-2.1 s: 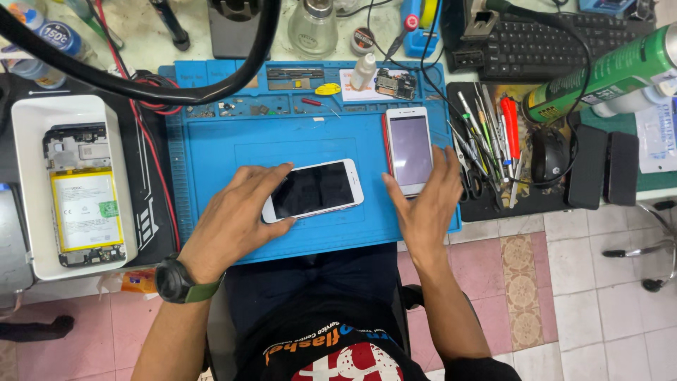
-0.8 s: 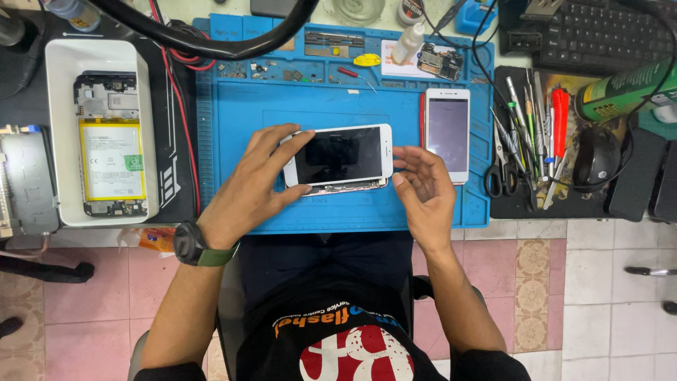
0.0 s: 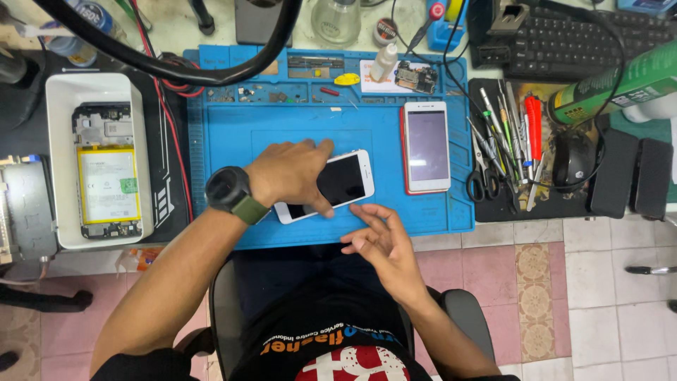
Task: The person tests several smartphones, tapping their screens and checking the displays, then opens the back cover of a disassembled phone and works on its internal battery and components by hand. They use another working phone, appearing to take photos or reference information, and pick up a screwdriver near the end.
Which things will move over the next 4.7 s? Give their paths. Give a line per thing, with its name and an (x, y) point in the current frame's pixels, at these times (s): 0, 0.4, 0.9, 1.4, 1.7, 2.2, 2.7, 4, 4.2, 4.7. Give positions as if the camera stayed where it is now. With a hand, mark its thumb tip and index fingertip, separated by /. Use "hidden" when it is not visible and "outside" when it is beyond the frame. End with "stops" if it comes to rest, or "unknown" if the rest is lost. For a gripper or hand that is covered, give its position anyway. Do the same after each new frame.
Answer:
iPhone body with black battery: (323, 187) (298, 164) (319, 179) (323, 184) stops
white iPhone screen panel: (323, 186) (298, 163) (319, 178) (323, 183) (324, 166) (327, 150) (331, 154) (330, 147) stops
left hand: (325, 213)/(322, 160) (296, 174)/(295, 166) (293, 223)/(297, 228) (285, 216)/(295, 156) (285, 184)/(283, 165) (284, 139)/(282, 153) (284, 149)/(283, 154) (286, 142)/(287, 146) (289, 141)/(290, 147) (291, 140)/(295, 145)
right hand: (357, 241)/(363, 209) (326, 225)/(333, 173) (347, 210)/(336, 169) (360, 208)/(343, 173) (369, 175)/(359, 154) (360, 187)/(362, 168) (337, 185)/(336, 162) (302, 183)/(302, 167) (299, 182)/(297, 169) (307, 180)/(306, 166)

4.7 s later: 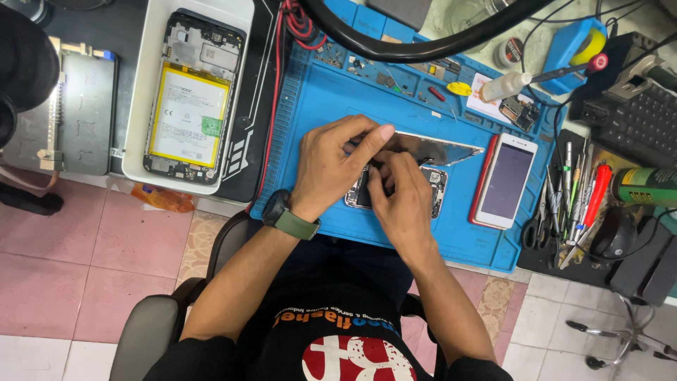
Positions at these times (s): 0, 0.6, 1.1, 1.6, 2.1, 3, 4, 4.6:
iPhone body with black battery: (395, 187) (395, 187) (394, 188) (391, 186) (394, 185) (391, 172) (386, 169) (387, 168)
white iPhone screen panel: (423, 148) (420, 147) (418, 145) (415, 145) (415, 145) (395, 126) (407, 134) (407, 130)
left hand: (388, 129)/(382, 134) (385, 129)/(378, 133) (375, 127)/(368, 131) (374, 126)/(366, 131) (377, 125)/(370, 129) (376, 136)/(372, 116) (377, 153)/(376, 136) (376, 149)/(375, 135)
right hand: (371, 170)/(376, 156) (365, 166)/(374, 157) (359, 165)/(367, 158) (347, 167)/(360, 163) (405, 158)/(424, 136) (416, 122)/(419, 110) (394, 153)/(398, 150) (392, 152)/(401, 148)

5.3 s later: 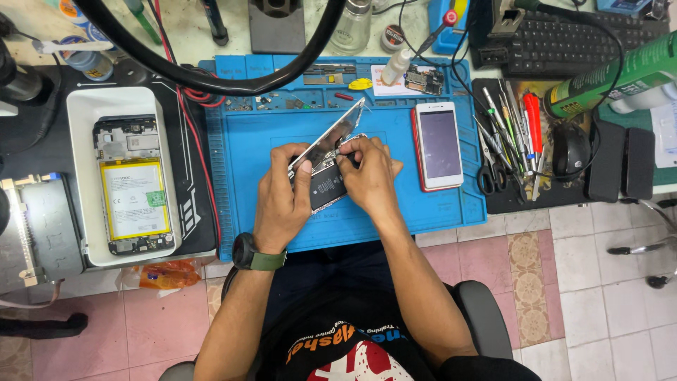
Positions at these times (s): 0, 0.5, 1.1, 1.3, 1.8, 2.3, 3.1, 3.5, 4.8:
iPhone body with black battery: (334, 176) (333, 176) (330, 175) (327, 177) (327, 182) (356, 167) (335, 178) (307, 180) (314, 174)
white iPhone screen panel: (328, 137) (326, 137) (273, 118) (284, 117) (282, 114) (293, 119) stops
left hand: (306, 162)/(302, 151) (306, 162)/(299, 151) (248, 137)/(233, 126) (252, 114)/(244, 96) (266, 105)/(234, 77) (288, 147)/(269, 124) (311, 175)/(338, 157) (285, 177)/(307, 158) (300, 174)/(320, 154)
right hand: (338, 160)/(342, 153) (336, 156)/(340, 152) (353, 194)/(366, 147) (340, 210)/(338, 136) (340, 211)/(335, 142) (357, 203)/(377, 140) (488, 191)/(491, 174) (639, 190)/(652, 183) (547, 216)/(565, 208)

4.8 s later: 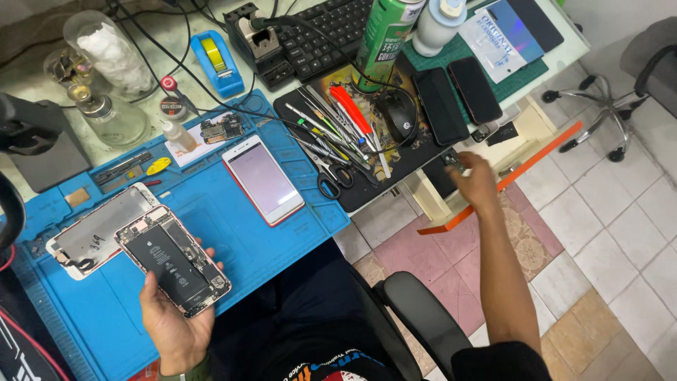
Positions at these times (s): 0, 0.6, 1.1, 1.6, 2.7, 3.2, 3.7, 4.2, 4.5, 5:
iPhone body with black battery: (172, 261) (177, 260) (179, 259) (185, 260) (189, 258) (210, 255) (201, 251) (190, 254) stops
black-cased smartphone with lit screen: (442, 176) (459, 167) (447, 156) (324, 133) (291, 138) (296, 141) (298, 147) (289, 154) (274, 165) (257, 197)
left hand: (148, 273)/(175, 238) (156, 269)/(179, 237) (160, 266)/(177, 233) (168, 268)/(182, 235) (173, 267)/(189, 235) (207, 252)/(206, 238) (191, 253)/(175, 235) (281, 237)/(250, 180) (234, 230)/(240, 166) (217, 275)/(220, 204)
right hand: (447, 169)/(460, 154) (459, 192)/(482, 155) (411, 182)/(490, 142) (296, 169)/(364, 107) (280, 176)/(313, 126) (282, 178)/(340, 125) (279, 186)/(341, 134) (268, 198)/(328, 136) (316, 171)/(314, 134) (279, 204)/(290, 157)

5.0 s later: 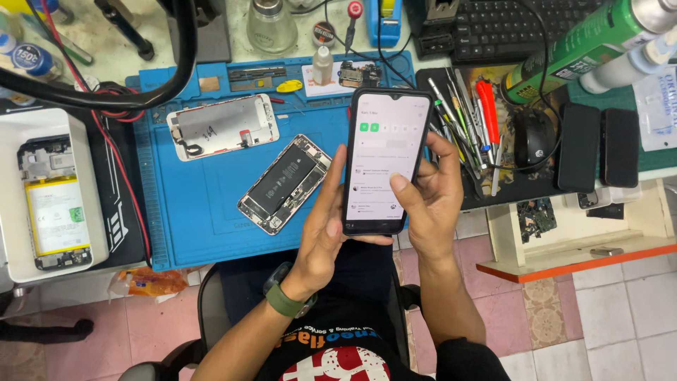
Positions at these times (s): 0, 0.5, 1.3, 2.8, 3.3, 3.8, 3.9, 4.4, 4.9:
black-cased smartphone with lit screen: (386, 162) (387, 163) (384, 160) (407, 140) (497, 144) (468, 138) (459, 140) (408, 157) (402, 162)
left hand: (332, 221)/(338, 150) (343, 220)/(340, 150) (339, 212)/(338, 142) (337, 206)/(331, 172) (298, 214)/(272, 160) (295, 223)/(286, 156) (332, 225)/(318, 158) (342, 194)/(371, 137) (335, 200)/(365, 146)
right hand: (394, 176)/(423, 134) (406, 174)/(423, 137) (419, 178)/(425, 132) (473, 140)/(421, 113) (551, 134)/(520, 115) (495, 149)/(500, 114) (463, 166)/(488, 114) (382, 208)/(450, 122) (409, 217)/(442, 129)

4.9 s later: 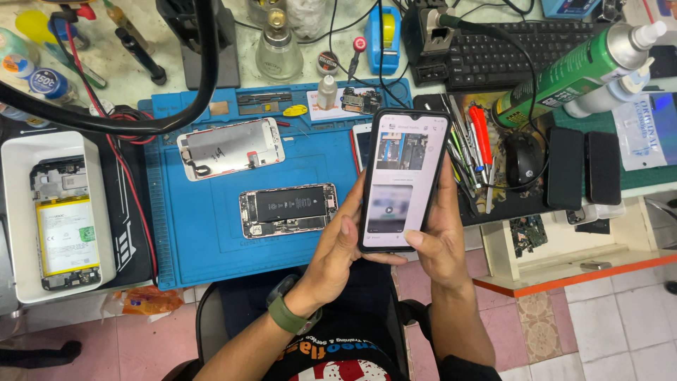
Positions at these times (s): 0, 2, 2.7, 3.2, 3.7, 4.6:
iPhone body with black battery: (289, 211) (295, 209) (294, 212) (295, 212) (332, 179) (329, 225)
black-cased smartphone with lit screen: (402, 181) (467, 158) stops
left hand: (344, 220)/(368, 167) (284, 239)/(267, 205) (285, 242)/(262, 189) (285, 245)/(264, 182) (332, 230)/(301, 167) (347, 251)/(312, 205)

